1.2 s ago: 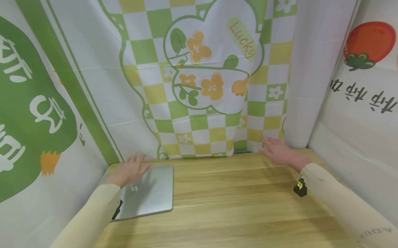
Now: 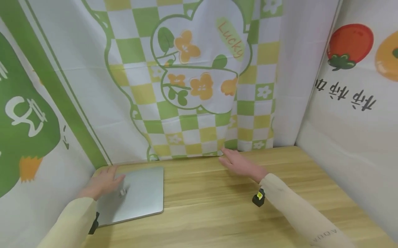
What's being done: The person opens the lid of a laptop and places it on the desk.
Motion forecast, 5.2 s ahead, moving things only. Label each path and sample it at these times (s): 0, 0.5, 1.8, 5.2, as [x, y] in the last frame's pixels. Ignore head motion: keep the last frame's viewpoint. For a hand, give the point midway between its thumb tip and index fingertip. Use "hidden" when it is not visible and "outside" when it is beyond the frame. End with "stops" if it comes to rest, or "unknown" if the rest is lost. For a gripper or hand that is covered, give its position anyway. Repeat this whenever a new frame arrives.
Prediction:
left hand: [119, 169] [110, 171] [90, 191] unknown
right hand: [215, 152] [202, 160] [174, 183] [165, 187]

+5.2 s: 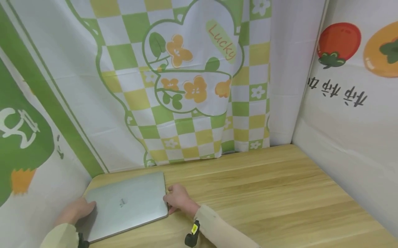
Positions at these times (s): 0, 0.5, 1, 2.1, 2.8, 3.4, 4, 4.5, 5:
silver laptop: [123, 205] [126, 206] [128, 206] [136, 207] [141, 207] [147, 205] [152, 204] [158, 203] [164, 201]
right hand: [163, 192] [166, 192] [167, 193] [173, 196] [176, 194] [180, 194] [186, 194] [191, 192] [195, 192]

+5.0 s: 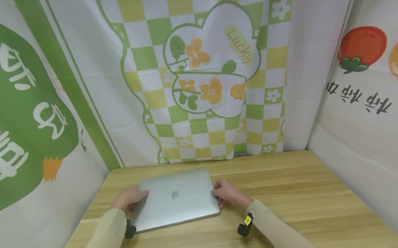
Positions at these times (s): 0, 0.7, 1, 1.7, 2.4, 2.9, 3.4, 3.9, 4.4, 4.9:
silver laptop: [175, 198] [182, 198] [187, 199] [192, 199] [203, 199] [207, 200] [211, 200] [216, 201] [219, 202] [222, 205]
left hand: [139, 190] [147, 189] [151, 188] [155, 189] [166, 187] [170, 187] [173, 189] [176, 192] [179, 193] [181, 194]
right hand: [207, 191] [214, 192] [217, 193] [223, 194] [233, 194] [238, 195] [242, 195] [247, 197] [249, 198] [253, 200]

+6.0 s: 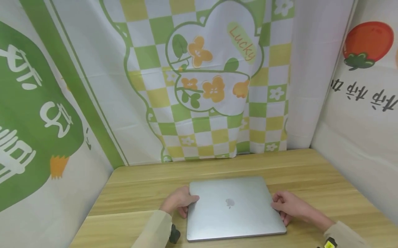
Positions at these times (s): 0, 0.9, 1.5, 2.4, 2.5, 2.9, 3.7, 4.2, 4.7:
left hand: [189, 198] [188, 206] [188, 205] [188, 212] [189, 213] [189, 216] [186, 218] unknown
right hand: [264, 203] [264, 205] [262, 207] [250, 209] [249, 212] [243, 215] [229, 222] [227, 224] [226, 225]

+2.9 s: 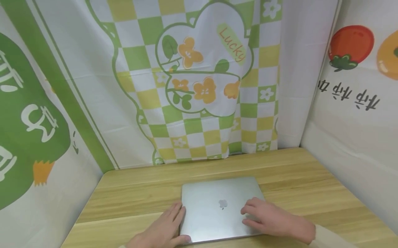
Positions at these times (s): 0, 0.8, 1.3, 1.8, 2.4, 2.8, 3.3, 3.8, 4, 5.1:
right hand: [236, 216] [222, 223] [220, 225] [219, 226] [219, 227] [218, 233] [216, 237] [216, 239] [217, 238] [222, 230]

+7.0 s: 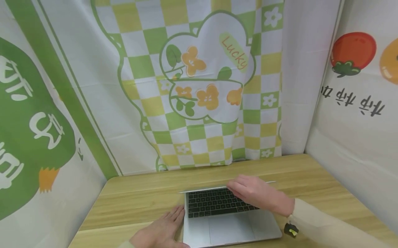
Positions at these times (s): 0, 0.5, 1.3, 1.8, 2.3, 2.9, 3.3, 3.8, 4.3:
silver laptop: [228, 211] [227, 203] [225, 198] [226, 195] stops
right hand: [223, 186] [221, 171] [221, 156] [221, 149] [224, 145] [226, 141] [228, 139] [235, 139] [241, 138]

